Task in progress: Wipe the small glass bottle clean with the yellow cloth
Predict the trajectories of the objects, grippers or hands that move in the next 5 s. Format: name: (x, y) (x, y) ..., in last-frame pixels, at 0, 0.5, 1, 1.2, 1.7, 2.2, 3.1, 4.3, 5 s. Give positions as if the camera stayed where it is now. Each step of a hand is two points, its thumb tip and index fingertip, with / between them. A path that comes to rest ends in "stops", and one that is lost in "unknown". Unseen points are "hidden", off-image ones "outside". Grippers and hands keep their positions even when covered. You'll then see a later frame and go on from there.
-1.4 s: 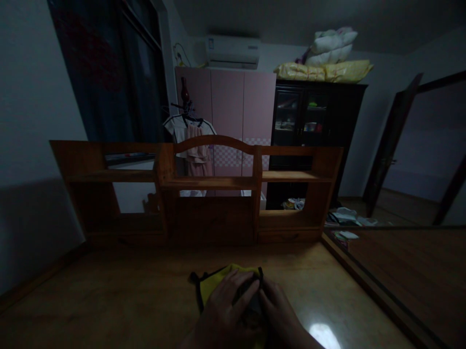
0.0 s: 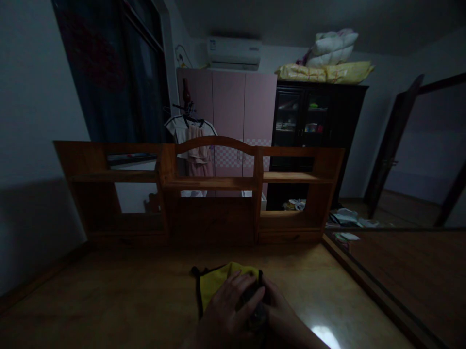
left hand: (258, 322)/(263, 292) (258, 320)/(259, 284) (257, 317)/(254, 277) (253, 309)/(256, 279) (249, 309)/(266, 293) (249, 315)/(264, 294) (249, 311)/(259, 286) (244, 306)/(262, 289) (257, 332)/(258, 290)
right hand: (251, 298)/(248, 278) (254, 292)/(251, 277) (259, 288)/(252, 275) (254, 292)/(251, 275) (253, 299)/(249, 275) (254, 295)/(249, 284) unknown

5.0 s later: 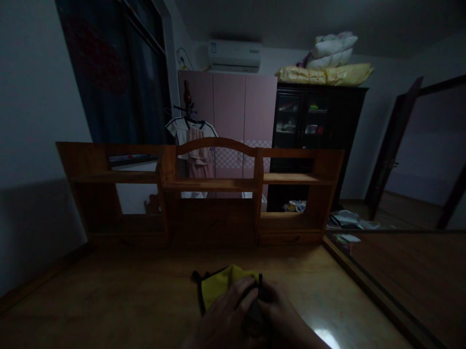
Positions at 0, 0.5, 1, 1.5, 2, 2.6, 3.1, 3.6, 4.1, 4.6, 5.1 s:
small glass bottle: (252, 307) (252, 308) (253, 303) (250, 300) (251, 294) (250, 296) stops
left hand: (257, 334)/(258, 291) (261, 334)/(256, 285) (249, 310)/(268, 301) (246, 315)/(260, 288) (248, 310)/(262, 291) (247, 312)/(259, 298) (248, 311)/(261, 298) (251, 319)/(259, 296) (251, 317)/(257, 295) (255, 319)/(260, 297) (259, 326)/(258, 289)

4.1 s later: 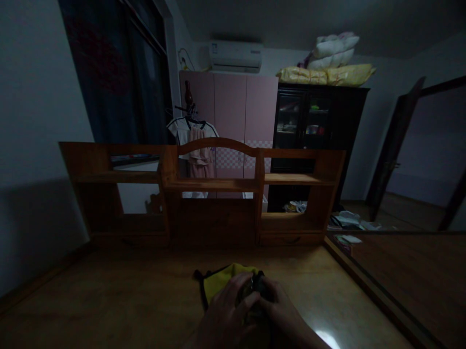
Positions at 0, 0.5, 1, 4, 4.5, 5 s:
left hand: (252, 317)/(258, 295) (256, 319)/(261, 297) (260, 327)/(259, 290) (249, 310)/(249, 292) (249, 309)/(248, 283) (249, 308)/(256, 281)

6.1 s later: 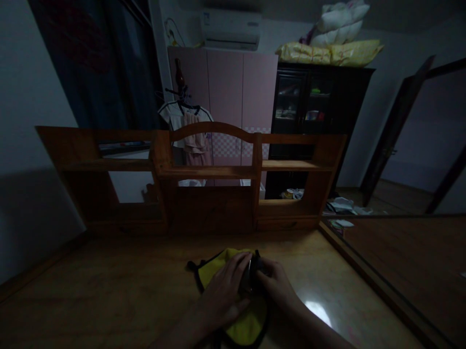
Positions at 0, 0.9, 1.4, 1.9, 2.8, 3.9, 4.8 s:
yellow cloth with dark trim: (233, 294) (237, 290) hidden hidden (238, 283) (241, 278) (240, 286)
small glass bottle: (246, 277) (239, 272) (240, 270) (243, 265) (243, 272) (246, 274) (237, 268)
left hand: (243, 296)/(252, 257) (242, 281)/(238, 249) (245, 282)/(237, 247) (241, 278)/(238, 248) (241, 289)/(243, 251) (248, 291)/(246, 254) (241, 278)/(234, 247)

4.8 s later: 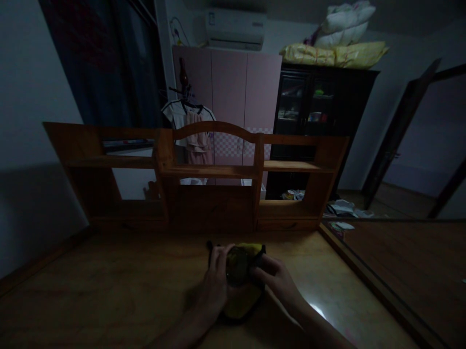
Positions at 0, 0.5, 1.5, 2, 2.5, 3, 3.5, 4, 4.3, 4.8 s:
yellow cloth with dark trim: (240, 284) (239, 284) (240, 295) (238, 291) (243, 284) (232, 299) (245, 277) (235, 291) (235, 279) (238, 292)
small glass bottle: (237, 267) (244, 273) (248, 279) (246, 273) (248, 279) (246, 282) (247, 279) stops
left hand: (241, 276)/(234, 246) (245, 282)/(246, 252) (254, 296)/(251, 257) (239, 283)/(250, 259) (248, 294)/(250, 257) (233, 288)/(254, 272) (244, 292)/(251, 260) (237, 284)/(248, 258) (240, 286)/(250, 261) (250, 291)/(245, 257)
right hand: (252, 271)/(249, 262) (252, 270)/(249, 262) (256, 268)/(254, 264) (252, 276)/(249, 266) (257, 267)/(256, 267) (250, 277)/(245, 267) (260, 272)/(258, 271) (250, 269)/(245, 267) (256, 280)/(248, 258) (261, 267)/(265, 248)

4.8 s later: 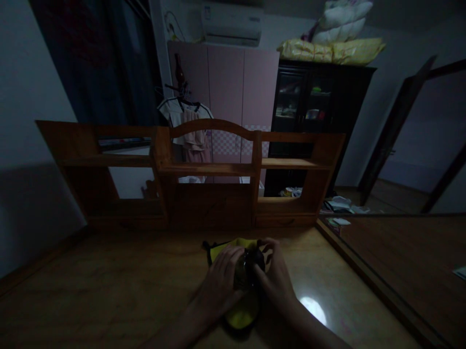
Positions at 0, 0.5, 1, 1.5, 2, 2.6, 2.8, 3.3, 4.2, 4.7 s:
yellow cloth with dark trim: (237, 286) (236, 287) (237, 291) (237, 290) (237, 291) (235, 293) (236, 293) (244, 293) stops
left hand: (249, 285)/(244, 253) (249, 287)/(247, 256) (241, 279)/(247, 255) (239, 281)/(250, 258) (239, 277)/(247, 254) (237, 280)/(255, 267) (237, 278)/(252, 265) (250, 289)/(251, 257) (252, 293)/(254, 264) (254, 297)/(250, 263)
right hand: (259, 262)/(263, 243) (255, 265)/(247, 251) (255, 266)/(248, 250) (254, 265)/(248, 254) (252, 261)/(246, 257) (248, 276)/(243, 260) (249, 269)/(245, 258) (257, 264)/(256, 262) (252, 267)/(247, 257) (255, 264)/(251, 269)

